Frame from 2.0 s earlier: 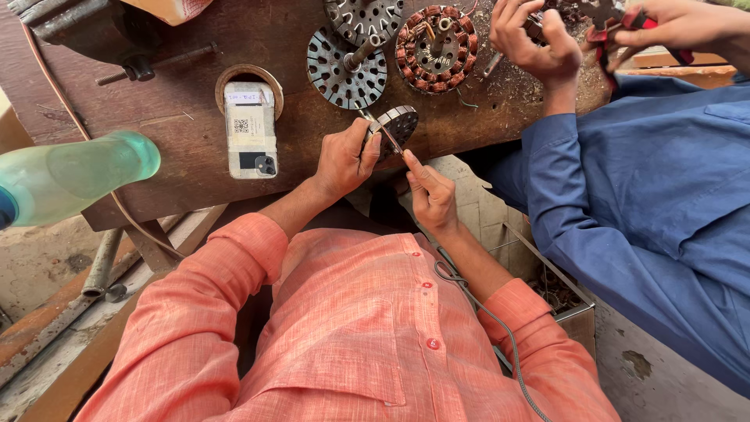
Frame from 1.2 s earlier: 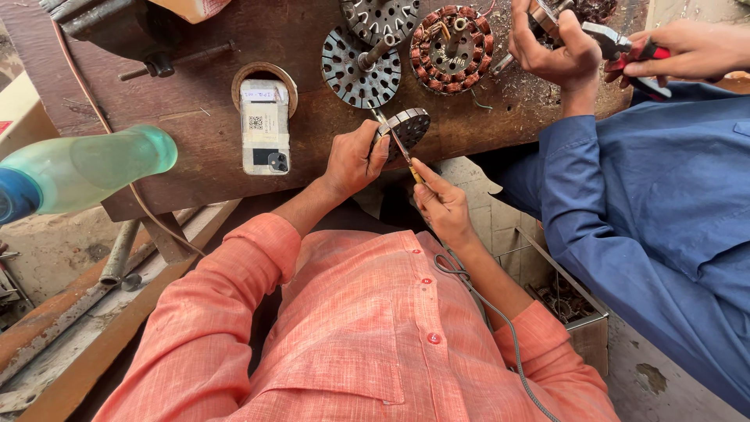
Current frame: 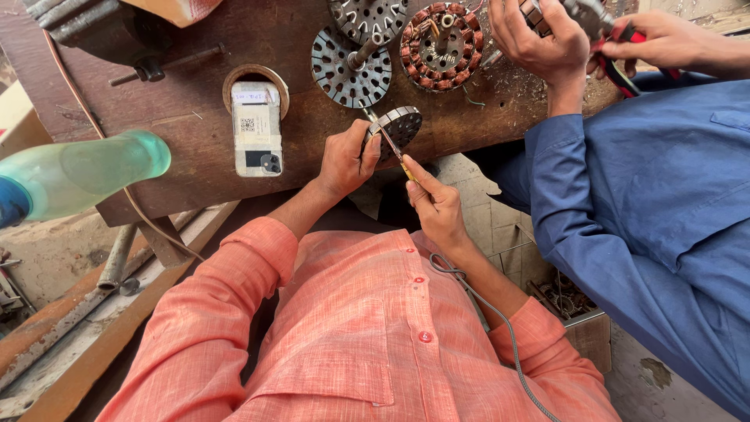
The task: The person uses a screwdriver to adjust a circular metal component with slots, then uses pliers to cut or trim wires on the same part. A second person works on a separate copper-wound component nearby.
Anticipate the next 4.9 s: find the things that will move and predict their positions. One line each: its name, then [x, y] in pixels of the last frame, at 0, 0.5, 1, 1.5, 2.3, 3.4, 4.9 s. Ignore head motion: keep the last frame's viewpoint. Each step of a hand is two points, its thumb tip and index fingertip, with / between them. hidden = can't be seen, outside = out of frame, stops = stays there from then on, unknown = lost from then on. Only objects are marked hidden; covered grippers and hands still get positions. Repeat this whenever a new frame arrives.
left hand: [378, 135]/[374, 134] [376, 134]/[372, 133] [376, 134]/[370, 133] [378, 135]/[370, 135] [378, 139]/[372, 139] [377, 146]/[369, 146] [377, 149]/[369, 150]

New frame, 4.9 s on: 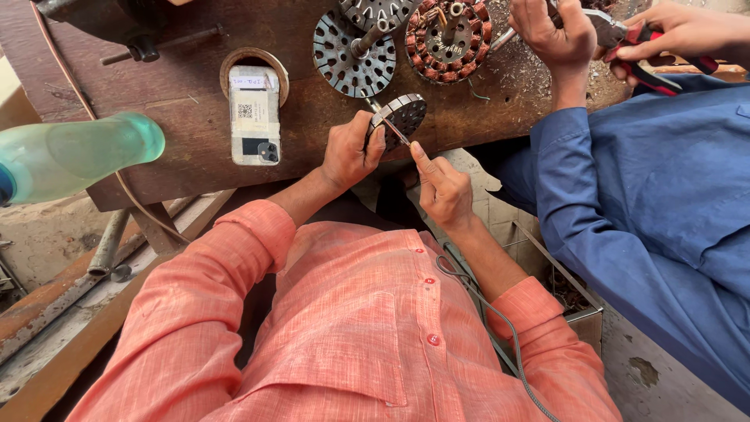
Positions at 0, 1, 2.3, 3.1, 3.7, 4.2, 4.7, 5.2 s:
slotted round metal stator core with shaft: [398, 120] [399, 125] [386, 132] [393, 137] [392, 136] [392, 128] [387, 123] [383, 122]
thin yellow-handled screwdriver-like tool: [410, 145] [407, 152] [405, 164] [399, 166] stops
left hand: [383, 127]/[375, 128] [383, 132]/[375, 129] [384, 134]/[384, 117] [386, 138]/[386, 124] [386, 139]/[385, 122] [385, 135]/[386, 113] [384, 129]/[382, 107] [382, 130]/[379, 108]
right hand: [422, 165]/[415, 142] [416, 174]/[412, 149] [410, 189]/[411, 162] [398, 187]/[403, 163] [404, 191]/[407, 164] [397, 194]/[403, 167] stops

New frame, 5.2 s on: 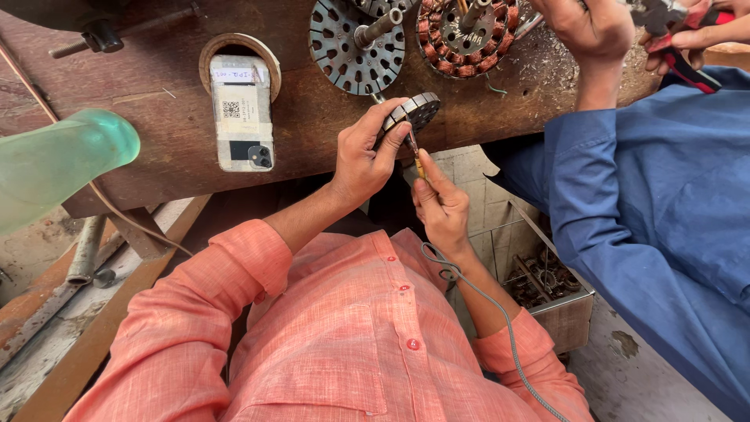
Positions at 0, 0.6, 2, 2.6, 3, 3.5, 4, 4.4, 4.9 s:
left hand: [408, 125]/[405, 99] [407, 127]/[404, 103] [400, 134]/[400, 116] stops

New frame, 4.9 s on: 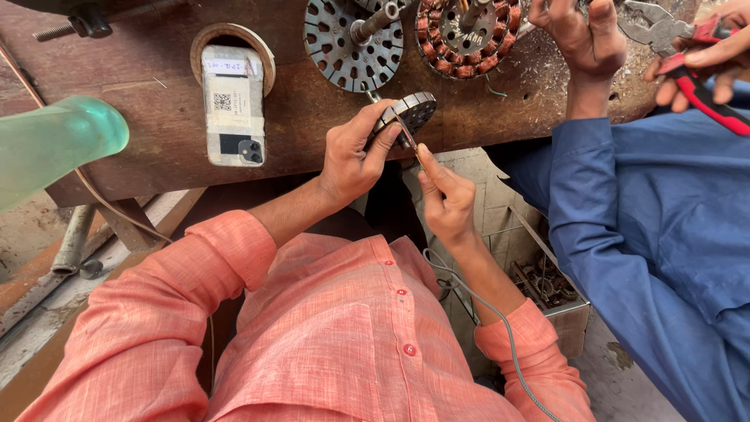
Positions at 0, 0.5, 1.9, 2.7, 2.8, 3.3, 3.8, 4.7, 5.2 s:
right hand: [423, 172]/[423, 145] [430, 180]/[429, 153] [426, 172]/[425, 147] [428, 174]/[427, 147] [428, 171]/[428, 147] [413, 180]/[417, 153] [410, 182]/[413, 153] [420, 167]/[422, 145] [423, 169]/[424, 147]

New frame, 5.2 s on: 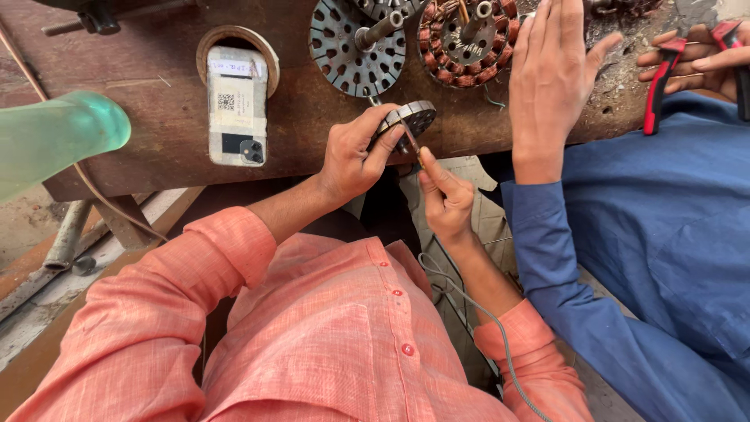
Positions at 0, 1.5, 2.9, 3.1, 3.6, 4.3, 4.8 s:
slotted round metal stator core with shaft: [404, 122] [395, 111] [402, 110] [398, 111] [392, 112] [397, 113] [399, 121]
right hand: [422, 170]/[425, 147] [411, 175]/[417, 147] [425, 175]/[427, 145] [427, 175]/[426, 145] [434, 177]/[431, 146] [411, 174]/[416, 147] [402, 177]/[409, 149]

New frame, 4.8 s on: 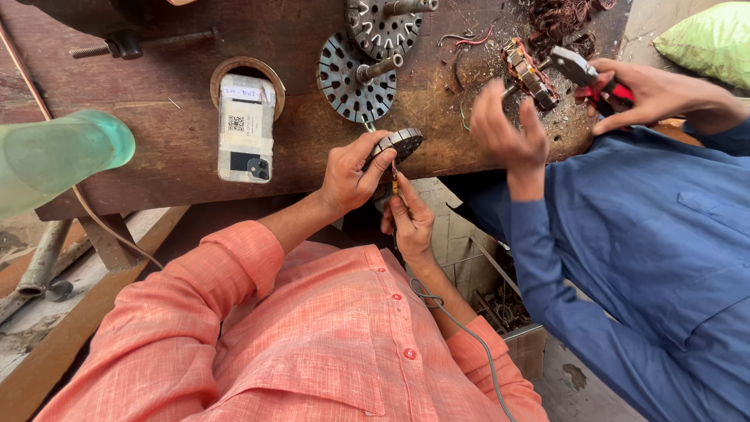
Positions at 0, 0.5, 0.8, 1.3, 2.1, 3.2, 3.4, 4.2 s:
thin yellow-handled screwdriver-like tool: [394, 178] [406, 179] [415, 191] [405, 170] [407, 159] [424, 179] [398, 189] [385, 185]
right hand: [394, 200]/[399, 174] [410, 196]/[412, 174] [418, 217]/[422, 188] [410, 201]/[409, 161] [417, 195]/[413, 155] [419, 213]/[430, 182] [396, 213]/[404, 182] [386, 210]/[390, 180]

